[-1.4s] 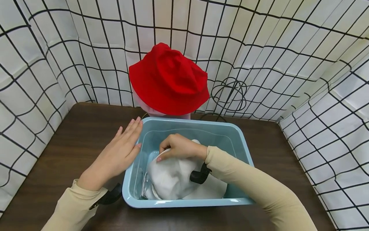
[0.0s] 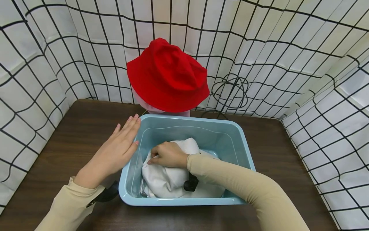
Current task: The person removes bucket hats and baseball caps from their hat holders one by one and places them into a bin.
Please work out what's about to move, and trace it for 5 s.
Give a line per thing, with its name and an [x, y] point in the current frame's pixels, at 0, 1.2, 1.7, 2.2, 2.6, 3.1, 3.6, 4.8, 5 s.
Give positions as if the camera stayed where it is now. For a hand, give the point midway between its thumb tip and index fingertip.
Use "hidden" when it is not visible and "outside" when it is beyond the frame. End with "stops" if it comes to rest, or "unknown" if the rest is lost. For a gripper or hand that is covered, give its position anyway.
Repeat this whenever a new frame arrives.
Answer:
right hand: [145, 161] [154, 152] [156, 157] [155, 158] [156, 158] [156, 158] [156, 158] [154, 150] [154, 144]

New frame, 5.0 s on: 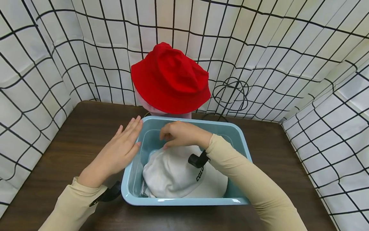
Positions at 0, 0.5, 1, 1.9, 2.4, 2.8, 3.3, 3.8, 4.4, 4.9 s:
right hand: [157, 145] [160, 137] [166, 128] [174, 119] [180, 107] [185, 92] [188, 77] [185, 68] [178, 70] [175, 71]

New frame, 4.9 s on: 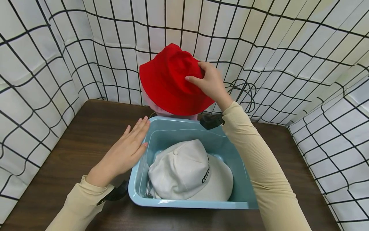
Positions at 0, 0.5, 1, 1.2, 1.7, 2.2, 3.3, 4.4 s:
red bucket hat: [178, 80] [179, 80] [181, 77] [184, 77] [184, 80] [184, 78] [195, 82] [205, 117]
right hand: [183, 72] [186, 68] [192, 62] [195, 62] [189, 64] [192, 62] [205, 58] [216, 88]

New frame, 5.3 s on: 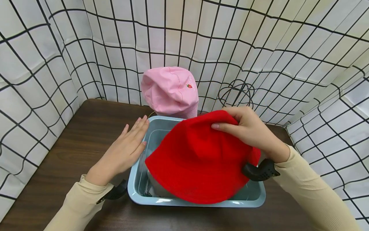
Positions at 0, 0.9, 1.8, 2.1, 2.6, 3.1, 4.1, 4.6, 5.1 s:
red bucket hat: [202, 157] [196, 166] [187, 162] [185, 163] [183, 163] [183, 163] [182, 164] stops
right hand: [204, 126] [194, 135] [189, 141] [187, 141] [185, 143] [187, 141] [173, 154] [166, 160] [165, 154]

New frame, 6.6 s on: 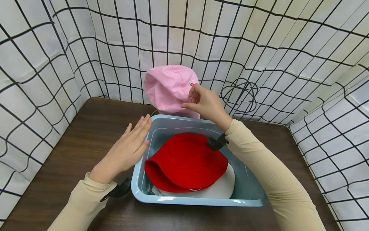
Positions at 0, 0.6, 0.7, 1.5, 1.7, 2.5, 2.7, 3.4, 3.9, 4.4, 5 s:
pink bucket hat: [172, 90] [172, 90] [172, 90] [171, 90] [171, 91] [171, 90] [171, 89] [172, 84] [176, 82] [178, 87] [183, 94]
right hand: [180, 103] [171, 91] [169, 89] [165, 86] [166, 85] [170, 80] [172, 78] [182, 65] [191, 64] [179, 76] [186, 83]

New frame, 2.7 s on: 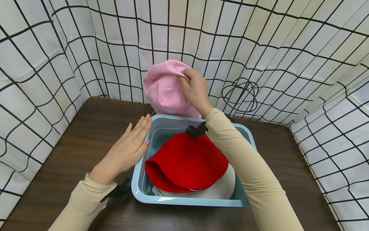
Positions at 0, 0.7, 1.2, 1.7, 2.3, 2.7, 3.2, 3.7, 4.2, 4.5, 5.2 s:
pink bucket hat: [171, 89] [172, 84] [176, 82] [179, 86] [183, 94] [187, 99] [199, 118] [212, 150] [212, 158] [205, 160] [196, 165]
right hand: [173, 77] [183, 65] [192, 64] [179, 75] [186, 82] [199, 88] [216, 110] [229, 121] [216, 125] [201, 125] [192, 133]

